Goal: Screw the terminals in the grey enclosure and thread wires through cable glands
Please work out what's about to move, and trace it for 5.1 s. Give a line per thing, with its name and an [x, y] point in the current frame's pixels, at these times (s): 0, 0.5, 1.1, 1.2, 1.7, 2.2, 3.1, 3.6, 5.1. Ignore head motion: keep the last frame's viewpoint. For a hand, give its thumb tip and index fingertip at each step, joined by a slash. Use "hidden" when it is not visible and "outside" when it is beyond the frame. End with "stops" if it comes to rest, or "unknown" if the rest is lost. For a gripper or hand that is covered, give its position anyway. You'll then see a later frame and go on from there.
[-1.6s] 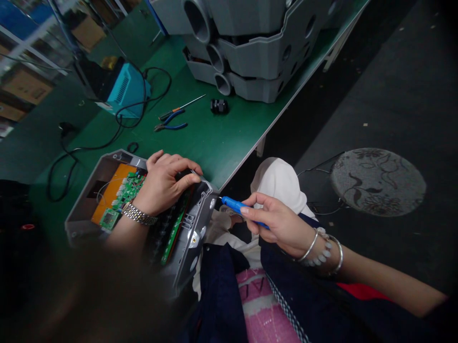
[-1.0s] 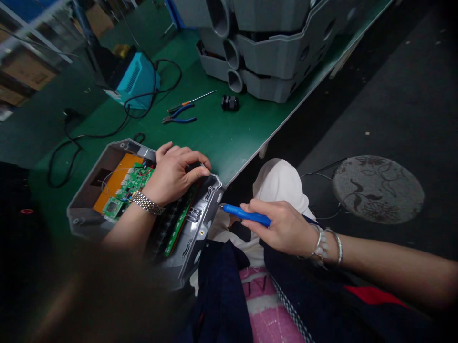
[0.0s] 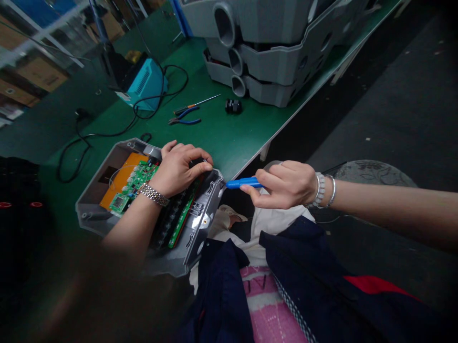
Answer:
blue-handled deburring tool: [249, 183] [246, 208] [246, 209] [245, 211] [250, 199] [249, 209] [246, 218] [251, 197] [254, 196]
right hand: [251, 194]/[249, 194] [249, 216]/[243, 210] [245, 210]/[250, 211] [242, 217]/[247, 215] [257, 206]/[245, 197] [245, 218]/[246, 212] [242, 226]/[244, 219] [256, 205]/[245, 200] [251, 203]/[254, 199]

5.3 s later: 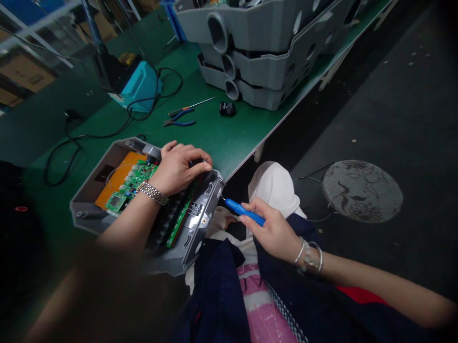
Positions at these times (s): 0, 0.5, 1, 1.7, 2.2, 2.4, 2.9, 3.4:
blue-handled deburring tool: [243, 212] [244, 208] [242, 206] [246, 196] [245, 203] [247, 198] [242, 205] [247, 206]
right hand: [241, 218]/[244, 215] [243, 214]/[244, 209] [243, 214]/[244, 208] [243, 206]/[245, 199] [243, 209]/[244, 204] [245, 203]/[247, 197] [245, 204]/[251, 209] [247, 210]/[243, 203]

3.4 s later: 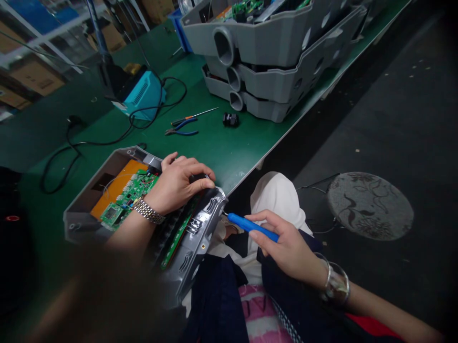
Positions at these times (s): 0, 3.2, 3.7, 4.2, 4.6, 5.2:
blue-handled deburring tool: [252, 227] [218, 151] [215, 140] stops
black cable gland: [230, 120] [230, 120] [225, 103] [206, 238] [202, 238] [206, 236]
right hand: [252, 231]/[247, 221] [215, 153]/[223, 142] [213, 115]/[215, 110] [192, 298]/[181, 241] [196, 262]/[169, 260] [203, 257]/[187, 242]

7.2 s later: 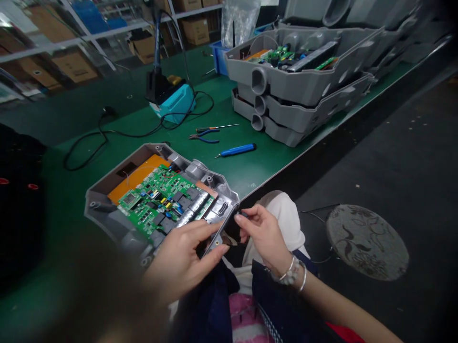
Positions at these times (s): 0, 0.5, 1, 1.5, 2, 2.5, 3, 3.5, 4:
black cable gland: [245, 216] [242, 220] hidden hidden hidden hidden hidden hidden [251, 160]
black gland lock nut: [203, 248] [207, 249] hidden hidden hidden hidden hidden hidden [170, 239]
grey enclosure with circuit board: [163, 207] [161, 209] [161, 209] [160, 209] [157, 208] [156, 208] [153, 208] [150, 209] [133, 210]
left hand: [227, 246]/[232, 232] [225, 244]/[227, 227] [229, 250]/[229, 228] [225, 249]/[230, 225] [226, 251]/[228, 225] [226, 247]/[228, 227] [225, 247]/[230, 224] [221, 243]/[227, 229] [192, 233]/[194, 207]
right hand: [235, 216]/[242, 216] [235, 226]/[239, 212] [234, 219]/[234, 224] [230, 219]/[242, 230] [234, 219]/[239, 222] [235, 222]/[241, 222] [235, 219]/[236, 217] [235, 223]/[234, 213] [245, 166]/[252, 157]

